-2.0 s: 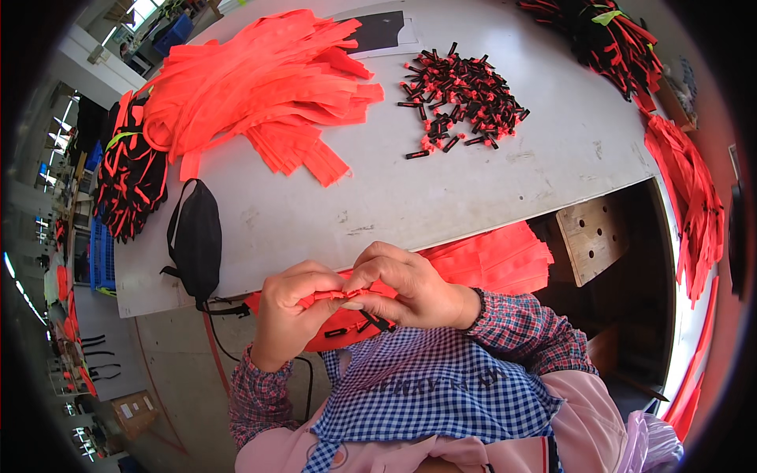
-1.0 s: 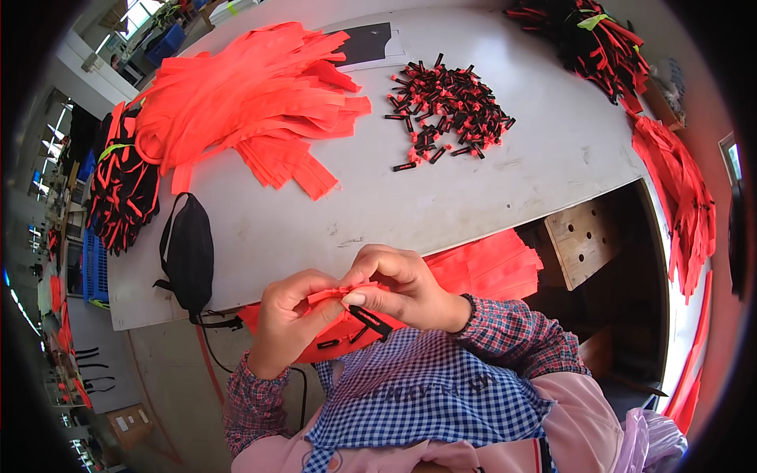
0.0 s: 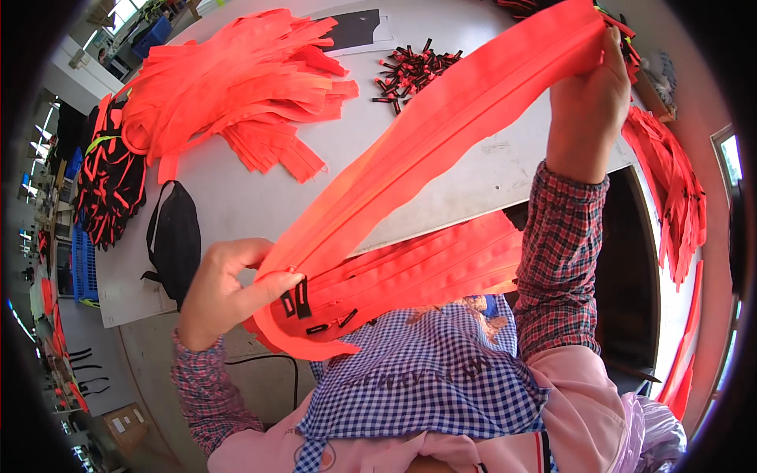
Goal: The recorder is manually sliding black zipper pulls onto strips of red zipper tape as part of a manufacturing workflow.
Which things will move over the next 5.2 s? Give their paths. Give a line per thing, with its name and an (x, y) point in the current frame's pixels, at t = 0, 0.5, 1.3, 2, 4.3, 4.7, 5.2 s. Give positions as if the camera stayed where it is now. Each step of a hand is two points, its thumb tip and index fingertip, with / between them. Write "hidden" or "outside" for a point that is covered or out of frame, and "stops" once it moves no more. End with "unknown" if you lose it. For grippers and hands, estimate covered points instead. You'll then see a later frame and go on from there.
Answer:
red zipper tape strip: (373, 195) (375, 270) (380, 272) (381, 259) stops
black zipper pull: (303, 298) (343, 309) stops
red zipper tape strip: hidden hidden hidden (246, 112) (287, 225) (292, 221) (290, 219)
black zipper pull: (391, 148) (391, 148) (391, 148) (391, 148) (391, 148) (394, 170) (393, 168)
left hand: (294, 278)/(286, 269) (295, 296)/(288, 285) (347, 315)/(349, 283) (261, 115)/(262, 108) (353, 240)/(352, 229) (357, 235)/(354, 222) (346, 231)/(342, 218)
right hand: (621, 36)/(604, 17) (546, 219)/(548, 222) (421, 287)/(415, 269) (418, 262)/(413, 248) (405, 144)/(400, 133) (407, 161)/(404, 153) (398, 151)/(404, 147)

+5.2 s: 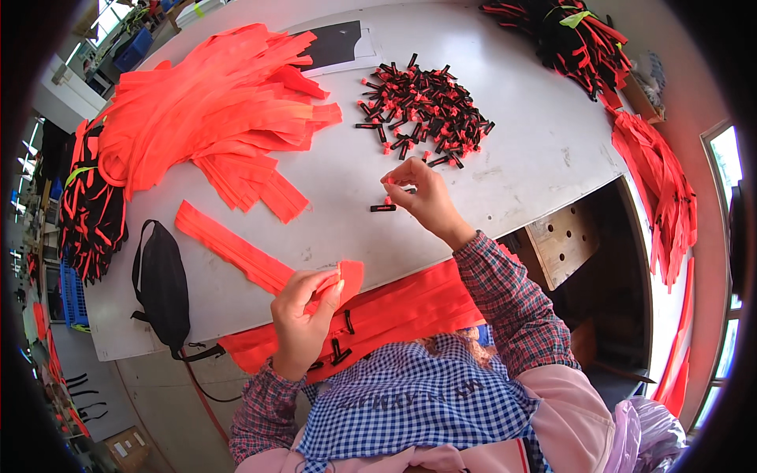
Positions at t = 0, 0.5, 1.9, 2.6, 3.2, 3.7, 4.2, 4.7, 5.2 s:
red zipper tape strip: (278, 278) (279, 284) (273, 299) (275, 294) (277, 299) (278, 299) (287, 298) (275, 307) (256, 305)
black zipper pull: (397, 183) (360, 284) (345, 330) (339, 336) (343, 340) (344, 338) (353, 345) (354, 345) (352, 328)
left hand: (338, 287)/(333, 273) (345, 292)/(347, 277) (328, 308)/(331, 281) (335, 314)/(343, 289) (339, 327)/(340, 314) (341, 331)/(344, 321) (347, 334)/(345, 321) (345, 329)/(343, 313) (349, 311)/(336, 308)
right hand: (387, 188)/(393, 183) (365, 291)/(367, 273) (353, 306)/(347, 307) (351, 312)/(341, 309) (351, 343)/(341, 320) (351, 347)/(346, 328) (352, 344)/(355, 327) (347, 341)/(347, 325) (342, 300)/(347, 298)

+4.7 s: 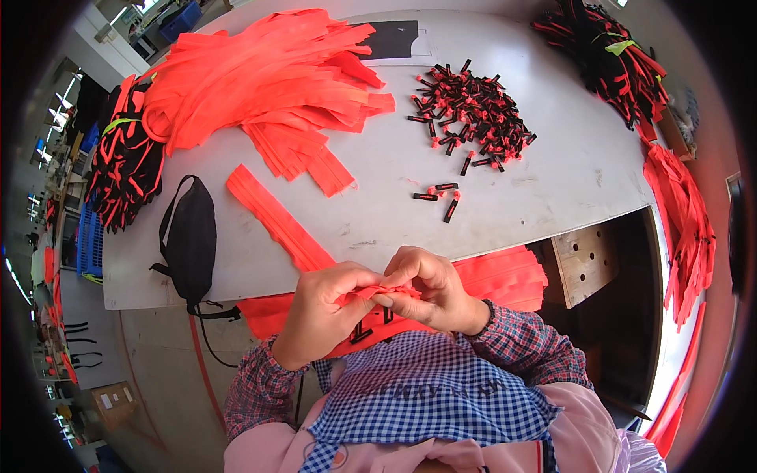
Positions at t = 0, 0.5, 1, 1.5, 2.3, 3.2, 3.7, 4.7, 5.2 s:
red zipper tape strip: (317, 263) (298, 258) (360, 249) (343, 279) (374, 309) (403, 309) (401, 308) (392, 310) (392, 312)
black zipper pull: (388, 312) (390, 294) (353, 277) (326, 294) (346, 319) (363, 314) (362, 313) (361, 315) (364, 319)
black zipper pull: (451, 209) (451, 209) (451, 209) (451, 209) (451, 209) (450, 212) (396, 273) (355, 278) (359, 296)
left hand: (381, 296)/(382, 280) (392, 275)/(377, 273) (324, 283)/(317, 270) (190, 252)/(190, 244) (349, 274)/(350, 254) (331, 264)/(335, 254) (358, 261)/(363, 247) (348, 260)/(354, 242) (352, 270)/(367, 253)
right hand: (382, 306)/(386, 290) (386, 265)/(390, 264) (601, 144)/(578, 131) (529, 248)/(536, 247) (363, 270)/(360, 264) (453, 193)/(464, 191) (406, 251)/(394, 244) (382, 264)/(371, 262) (376, 274)/(367, 276)

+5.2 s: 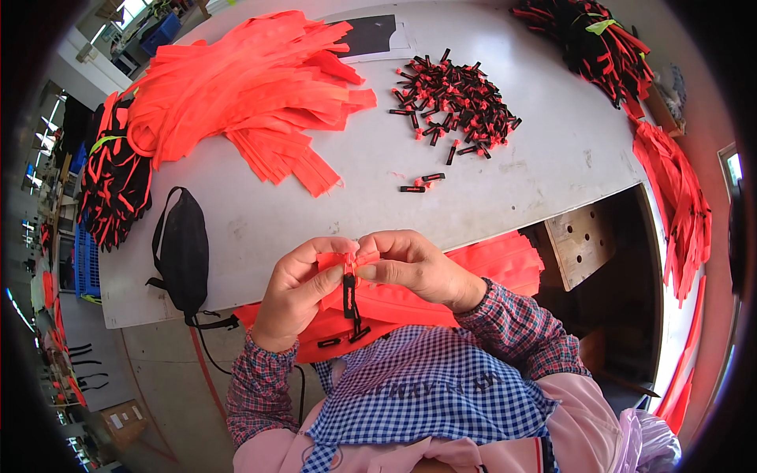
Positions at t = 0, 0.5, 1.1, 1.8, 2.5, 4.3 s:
red zipper tape strip: (384, 307) (384, 308) (377, 316) (377, 319) (370, 312) (380, 233)
black zipper pull: (349, 293) (350, 299) (355, 312) (362, 316) (344, 309) hidden
left hand: (340, 268)/(354, 249) (344, 271)/(359, 254) (341, 289)/(345, 276) (346, 296)/(347, 287) (344, 286)/(338, 280) (281, 313)/(271, 297)
right hand: (365, 270)/(356, 273) (362, 270)/(356, 276) (358, 304)/(353, 279) (357, 313)/(353, 290) (344, 297)/(351, 282) (583, 136)/(575, 130)

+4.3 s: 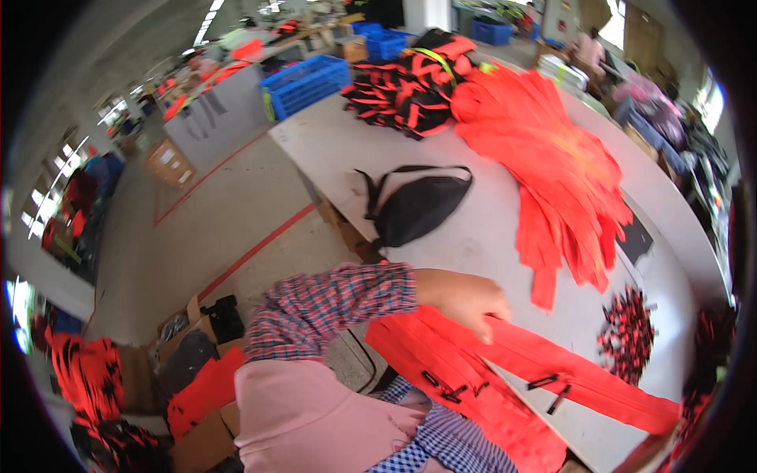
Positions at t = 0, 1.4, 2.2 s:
red zipper tape strip: (562, 372) (484, 397) (484, 397)
red zipper tape strip: hidden (566, 198) (508, 331)
left hand: (481, 345)/(484, 328) (552, 201)/(554, 190) (552, 345)/(557, 339)
right hand: (655, 431)/(656, 424) (568, 402)/(573, 400) (525, 360)/(523, 351)

